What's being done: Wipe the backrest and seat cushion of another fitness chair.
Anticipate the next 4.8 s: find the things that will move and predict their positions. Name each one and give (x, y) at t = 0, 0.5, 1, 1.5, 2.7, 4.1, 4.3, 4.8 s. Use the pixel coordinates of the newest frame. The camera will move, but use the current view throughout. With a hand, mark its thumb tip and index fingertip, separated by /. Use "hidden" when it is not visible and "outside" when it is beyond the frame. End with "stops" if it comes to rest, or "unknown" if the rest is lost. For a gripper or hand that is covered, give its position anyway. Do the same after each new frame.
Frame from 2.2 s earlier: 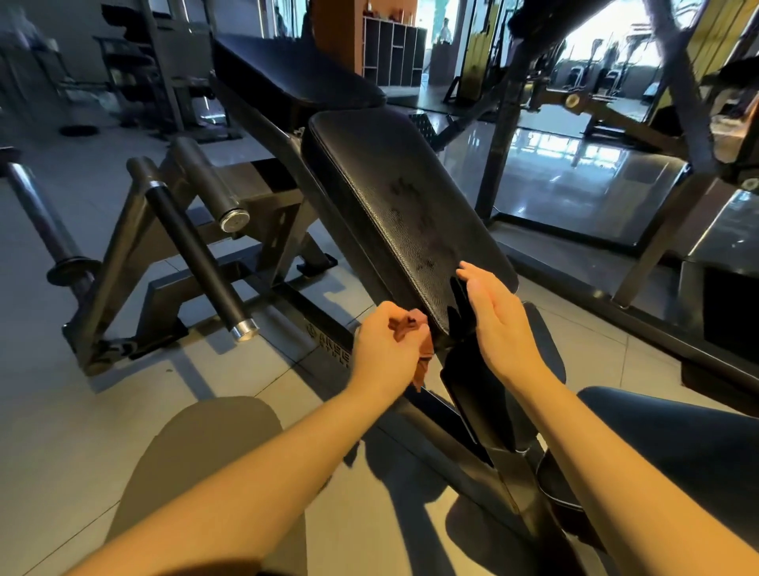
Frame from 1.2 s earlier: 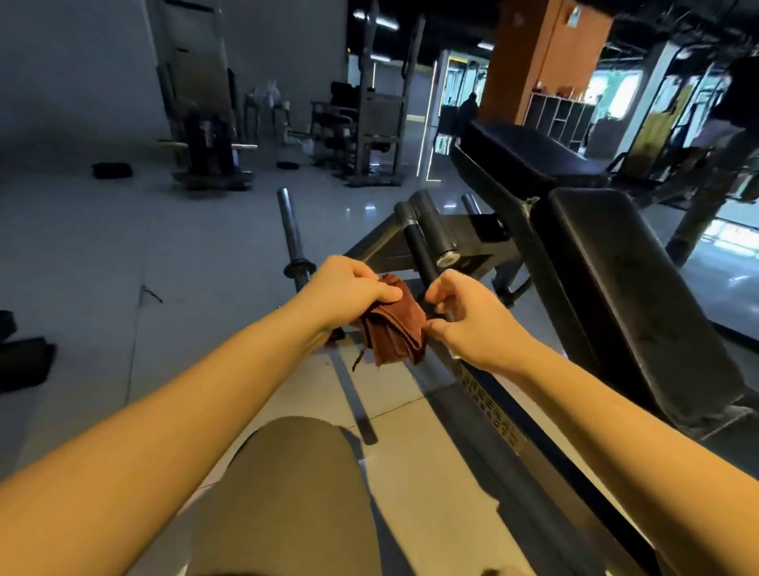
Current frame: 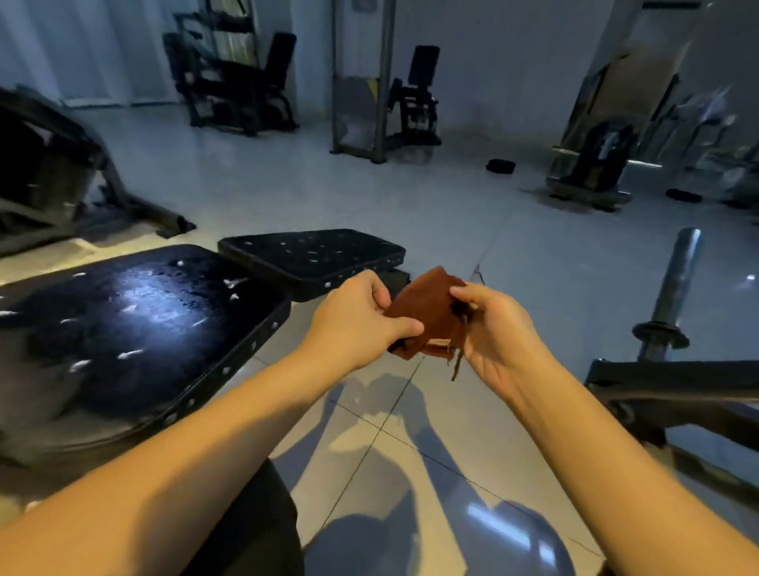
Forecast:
reddish-brown cleaning cloth: (429, 314) (318, 330) (296, 361) (284, 335) (268, 360) (264, 363) (279, 362) (278, 360)
left hand: (424, 325)/(391, 307) (302, 328)/(289, 333) (224, 315)/(210, 326) (238, 335)/(228, 318) (248, 338)/(234, 321) stops
right hand: (447, 296)/(437, 295) (319, 298)/(324, 291) (297, 344)/(300, 339) (293, 311)/(291, 311) (275, 330)/(274, 328) (268, 331)/(268, 335) (282, 324)/(280, 328) (285, 324)/(285, 328)

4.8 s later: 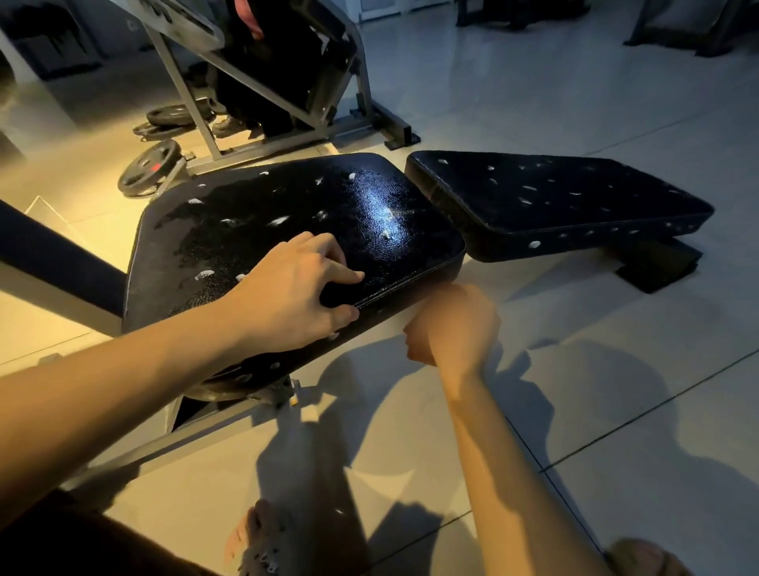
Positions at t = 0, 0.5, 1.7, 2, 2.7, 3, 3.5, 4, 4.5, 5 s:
reddish-brown cleaning cloth: (416, 338) (414, 327) (378, 352) (363, 355) (358, 355) (366, 353) (390, 333) (451, 289) (403, 316) (448, 292)
left hand: (364, 308)/(366, 270) (363, 309)/(367, 271) (367, 307)/(366, 276) (363, 305)/(362, 275) (361, 305)/(364, 274) (363, 306)/(364, 274) (365, 302)/(365, 276) (361, 310)/(352, 273) (366, 306)/(370, 253) (374, 299)/(379, 248)
right hand: (442, 291)/(439, 298) (437, 290)/(432, 296) (398, 317)/(397, 317) (380, 317)/(379, 322) (373, 311)/(373, 319) (395, 305)/(393, 312) (413, 295)/(412, 296) (462, 259)/(467, 266) (411, 298)/(411, 294) (460, 269)/(462, 267)

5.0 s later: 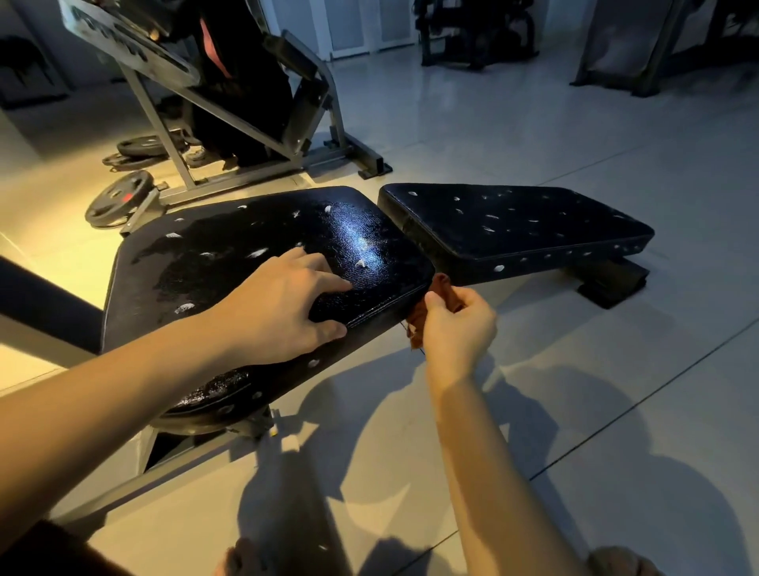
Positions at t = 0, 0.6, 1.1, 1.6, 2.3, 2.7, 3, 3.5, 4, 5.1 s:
reddish-brown cleaning cloth: (421, 315) (330, 384) (311, 395) (259, 430) (320, 408) (300, 422) (316, 416) (322, 404) (312, 407) (214, 471)
left hand: (351, 325)/(355, 276) (319, 330)/(324, 290) (243, 348)/(239, 335) (191, 387)/(184, 370) (194, 395)/(167, 341) (202, 403)/(166, 353) (202, 399)/(165, 353) stops
right hand: (431, 293)/(433, 291) (348, 362)/(339, 362) (319, 367)/(317, 369) (278, 394)/(273, 390) (335, 356)/(329, 363) (316, 364)/(312, 373) (333, 360)/(326, 374) (336, 359)/(326, 374) (329, 360)/(323, 375) (231, 415)/(230, 433)

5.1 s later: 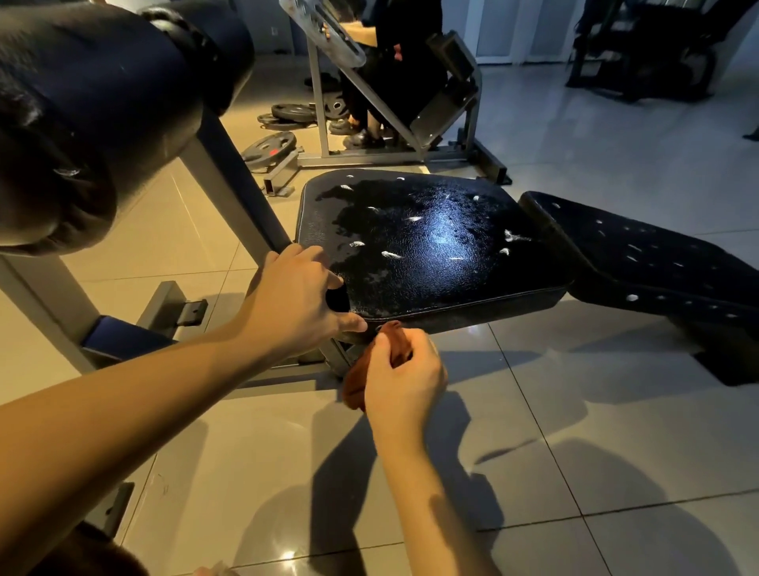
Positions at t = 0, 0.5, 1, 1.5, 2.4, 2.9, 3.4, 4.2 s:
reddish-brown cleaning cloth: (364, 371) (353, 366) (340, 368) (388, 371) (360, 363) (359, 372) (376, 363) (391, 371)
left hand: (373, 313)/(345, 273) (358, 310)/(343, 274) stops
right hand: (384, 334)/(384, 346) (372, 331)/(371, 347) (365, 335)/(366, 346) (410, 333)/(411, 342) (382, 337)/(380, 345) (383, 345)/(378, 350) (395, 327)/(395, 338) (414, 340)/(413, 348)

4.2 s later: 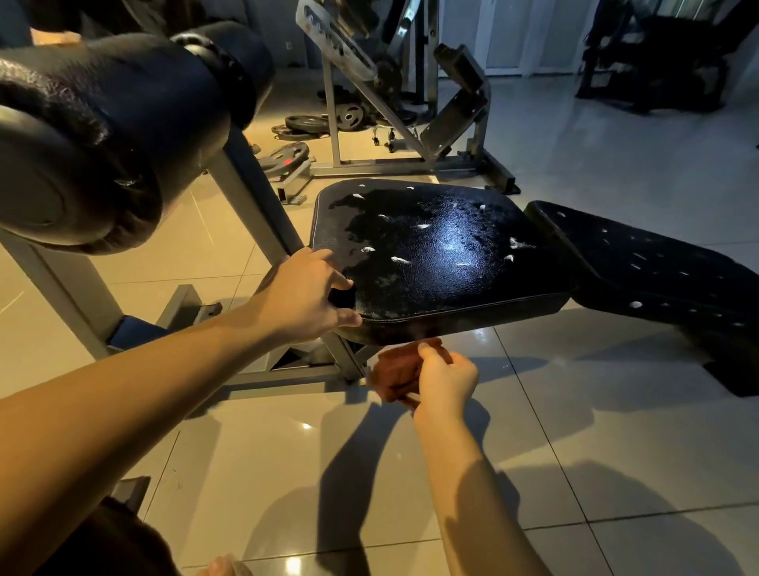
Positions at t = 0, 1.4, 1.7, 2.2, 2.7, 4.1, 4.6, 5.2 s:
reddish-brown cleaning cloth: (398, 371) (462, 351) (381, 353) (384, 373) (382, 372) (421, 342) (382, 353) (396, 352)
left hand: (366, 314)/(352, 280) (369, 311)/(355, 278) (370, 308)/(364, 278) (371, 312)/(362, 280) (372, 311)/(361, 279) (326, 315)/(328, 275) (337, 301)/(330, 273) (341, 300)/(332, 280)
right hand: (421, 341)/(420, 349) (484, 326)/(483, 325) (387, 342)/(386, 341) (407, 340)/(406, 344) (401, 337)/(400, 343) (439, 319)/(444, 318) (398, 329)/(401, 334) (412, 324)/(413, 336)

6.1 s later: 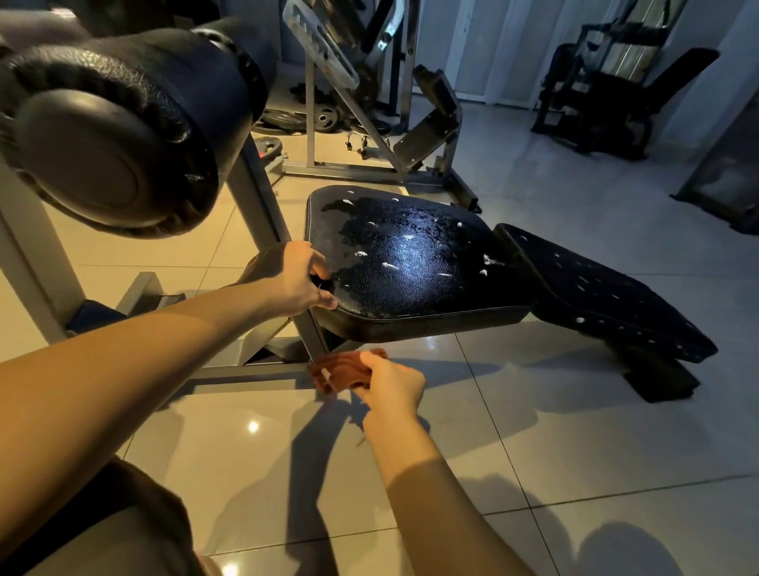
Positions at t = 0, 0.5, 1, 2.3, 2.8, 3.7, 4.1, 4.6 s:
reddish-brown cleaning cloth: (342, 372) (374, 364) (361, 358) (392, 242) (379, 247) (357, 272) (370, 225) (374, 219)
left hand: (338, 299)/(327, 278) (339, 300)/(327, 277) (338, 298)/(327, 276) (402, 249)/(394, 260) (344, 247)/(342, 249) (380, 302)/(329, 256) (384, 303)/(336, 263) (375, 307)/(324, 257)
right hand: (361, 357)/(372, 364) (385, 349)/(394, 354) (379, 353)/(390, 359) (399, 202)/(398, 206) (363, 214)/(366, 216) (357, 269)/(347, 265) (369, 225)/(366, 224) (372, 214)/(369, 215)

